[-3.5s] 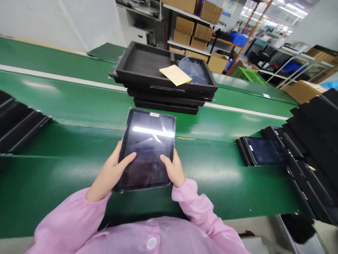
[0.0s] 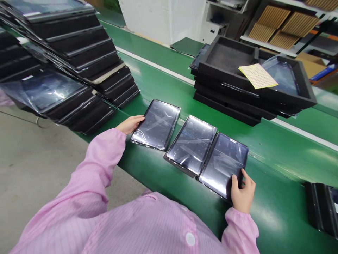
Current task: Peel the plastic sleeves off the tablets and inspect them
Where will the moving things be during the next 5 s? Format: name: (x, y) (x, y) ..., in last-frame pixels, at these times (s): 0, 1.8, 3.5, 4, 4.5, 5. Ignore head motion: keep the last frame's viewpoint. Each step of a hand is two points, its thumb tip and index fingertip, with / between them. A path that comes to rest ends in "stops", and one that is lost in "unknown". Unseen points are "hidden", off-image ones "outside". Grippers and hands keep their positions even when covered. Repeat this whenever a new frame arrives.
black tablet in clear plastic sleeve: (224, 166) hidden (215, 159) stops
right hand: (232, 174)/(238, 169) (191, 122)/(187, 120) (164, 120)/(164, 121) (190, 128)/(192, 122) (212, 132)/(212, 130) (210, 133)/(211, 132)

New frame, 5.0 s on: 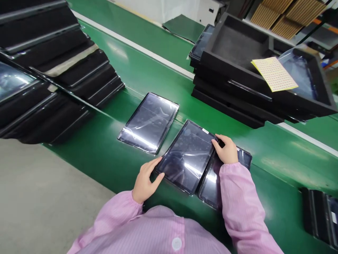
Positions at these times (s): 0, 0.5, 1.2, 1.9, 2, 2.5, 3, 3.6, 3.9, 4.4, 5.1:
black tablet in clear plastic sleeve: (215, 180) (215, 180) (215, 180) (215, 180) (215, 180) (215, 180) (224, 173) (222, 171) (225, 173) (223, 172) (229, 174)
left hand: (160, 171)/(163, 158) (163, 180)/(162, 161) (161, 176)/(163, 161) (160, 166)/(160, 160) (159, 166)/(160, 160) (166, 174)/(167, 169) (202, 200)/(212, 184) (210, 193)/(203, 196) (201, 180)/(196, 186) (190, 179)/(187, 185) (198, 187)/(203, 184)
right hand: (212, 139)/(212, 137) (201, 150)/(198, 152) (230, 159)/(233, 167) (204, 122)/(201, 113) (205, 126)/(203, 117) (274, 159)/(272, 151) (245, 157)/(244, 152) (250, 167)/(250, 160) (255, 180)/(252, 175) (245, 185)/(244, 174) (249, 195)/(239, 178)

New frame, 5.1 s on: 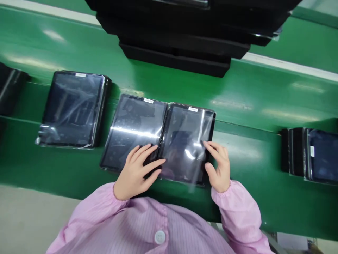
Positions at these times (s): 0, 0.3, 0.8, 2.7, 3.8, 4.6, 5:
black tablet in clear plastic sleeve: (187, 144) (187, 143) (187, 143) (166, 145) (118, 154) (129, 135) (129, 121)
black tablet in clear plastic sleeve: (135, 134) (135, 134) (135, 134) hidden (105, 139) (142, 134) (138, 121)
left hand: (155, 167)/(163, 162) (162, 167)/(148, 138) (163, 167)/(150, 138) unknown
right hand: (205, 161)/(200, 144) (194, 166)/(184, 164) (194, 196)/(200, 203) (183, 142)/(185, 134) (111, 169)/(135, 161) (47, 114)/(82, 88) (58, 106)/(86, 77)

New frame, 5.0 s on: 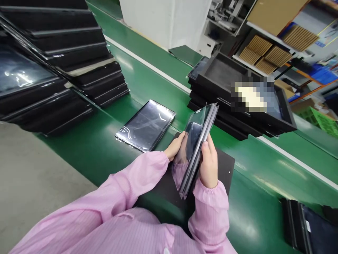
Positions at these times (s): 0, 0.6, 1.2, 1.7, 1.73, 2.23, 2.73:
black tablet in clear plastic sleeve: (194, 150) (198, 146) (198, 145) stops
black tablet in clear plastic sleeve: (200, 152) (205, 148) (204, 147) stops

